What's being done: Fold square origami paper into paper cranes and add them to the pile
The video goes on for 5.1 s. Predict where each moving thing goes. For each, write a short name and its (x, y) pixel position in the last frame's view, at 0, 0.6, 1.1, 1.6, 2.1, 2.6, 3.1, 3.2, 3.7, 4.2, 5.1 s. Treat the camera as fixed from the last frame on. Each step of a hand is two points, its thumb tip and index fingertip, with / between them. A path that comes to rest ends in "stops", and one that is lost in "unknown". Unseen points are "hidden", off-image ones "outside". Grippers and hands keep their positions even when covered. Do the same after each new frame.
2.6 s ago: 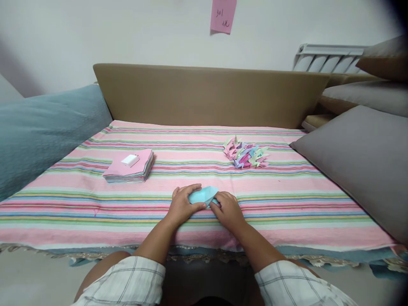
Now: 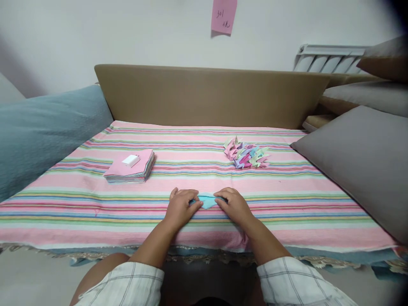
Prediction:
left hand: (201, 203)/(199, 202) (194, 202)/(190, 203) (193, 199)/(195, 196) (190, 198)/(192, 199) (187, 200)/(195, 200) (195, 204)/(203, 198) (209, 215)/(214, 203) (209, 216)/(213, 204) (210, 216)/(213, 204) (208, 218)/(215, 202) (211, 222)/(211, 201)
right hand: (217, 199)/(213, 195) (216, 199)/(211, 196) (216, 199)/(211, 197) (216, 200)/(211, 197) (218, 199)/(215, 199) (220, 200)/(215, 200) (223, 200)/(217, 198) (223, 200)/(218, 199) (231, 196)/(223, 194) (202, 221)/(204, 196) (209, 218)/(213, 198)

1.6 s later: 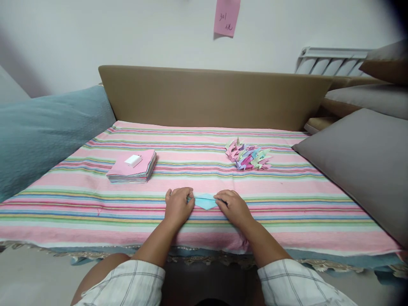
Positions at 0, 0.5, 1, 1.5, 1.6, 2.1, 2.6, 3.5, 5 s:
light blue origami paper: (205, 201) (205, 201) (207, 202) (212, 201) (212, 201) (214, 201) (208, 201) (212, 201) (211, 200)
left hand: (191, 198)/(193, 199) (189, 201)/(197, 200) (197, 205)/(204, 198) (211, 216)/(215, 204) (211, 217)/(215, 204) (212, 217)/(215, 205) (209, 219)/(216, 203) (212, 223)/(213, 202) (215, 231)/(211, 208)
right hand: (218, 201)/(213, 198) (219, 200)/(217, 200) (221, 200)/(217, 200) (224, 200)/(219, 199) (225, 201)/(219, 200) (232, 197)/(224, 195) (204, 222)/(206, 197) (210, 219)/(214, 199) (209, 232)/(208, 206)

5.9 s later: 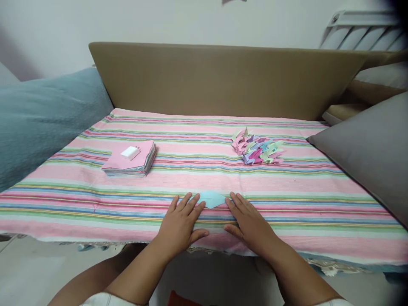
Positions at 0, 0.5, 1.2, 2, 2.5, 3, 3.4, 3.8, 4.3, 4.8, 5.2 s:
left hand: (207, 233)/(206, 204) (196, 205)/(197, 200) (195, 196)/(197, 196) (225, 234)/(223, 204) (221, 229)/(222, 202) (219, 232)/(217, 204) (211, 208)/(212, 203) (211, 205)/(211, 204) (212, 205)/(211, 203) (209, 202)/(210, 201) (207, 202)/(213, 203)
right hand: (223, 225)/(225, 200) (226, 206)/(223, 197) (230, 198)/(225, 196) (221, 207)/(215, 193) (211, 221)/(212, 193) (218, 213)/(216, 195) (221, 206)/(217, 197) (220, 206)/(217, 198) (221, 205)/(220, 204) (222, 202)/(223, 206) (222, 201)/(223, 202)

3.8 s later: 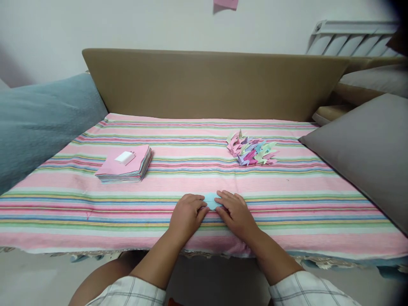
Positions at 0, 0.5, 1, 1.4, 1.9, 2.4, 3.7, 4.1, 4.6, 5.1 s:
left hand: (208, 208)/(208, 207) (209, 208)/(208, 206) (206, 205)/(207, 204) (203, 205)/(210, 206) (204, 207)/(213, 205) (204, 209)/(214, 205) (205, 211)/(215, 206) stops
right hand: (217, 208)/(214, 201) (218, 208)/(217, 206) (218, 205)/(220, 209) (219, 203)/(220, 205) (220, 204)/(220, 200) (221, 203)/(214, 199) stops

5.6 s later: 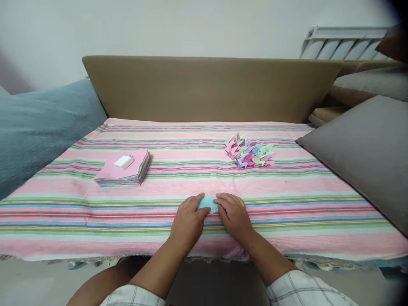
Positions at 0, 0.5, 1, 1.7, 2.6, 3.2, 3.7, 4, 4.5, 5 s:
left hand: (204, 212)/(211, 210) (201, 210)/(206, 211) (199, 211)/(204, 212) (203, 213)/(210, 209) (208, 219)/(215, 211) (220, 230)/(214, 209) (211, 221)/(214, 213) (203, 221)/(213, 216) (202, 213)/(208, 214) (202, 214)/(210, 211)
right hand: (221, 206)/(213, 202) (221, 206)/(213, 202) (221, 206)/(213, 202) (221, 206)/(213, 202) (221, 205)/(215, 203) (217, 213)/(211, 211) (221, 211)/(212, 208) (221, 210)/(213, 207) (217, 212)/(211, 209) (215, 213)/(212, 208)

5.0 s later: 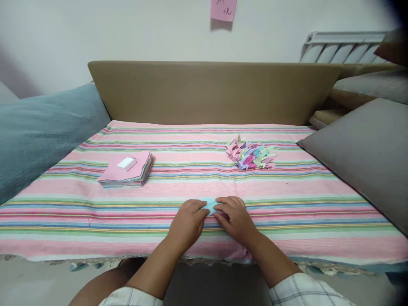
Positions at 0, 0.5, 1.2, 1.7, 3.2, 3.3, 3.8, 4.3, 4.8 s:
left hand: (204, 216)/(211, 213) (205, 214)/(207, 214) (205, 212)/(203, 216) (202, 210)/(204, 210) (201, 212)/(210, 212) (200, 212)/(211, 212) (200, 213)/(210, 213) (200, 213)/(210, 212) (198, 215)/(207, 213)

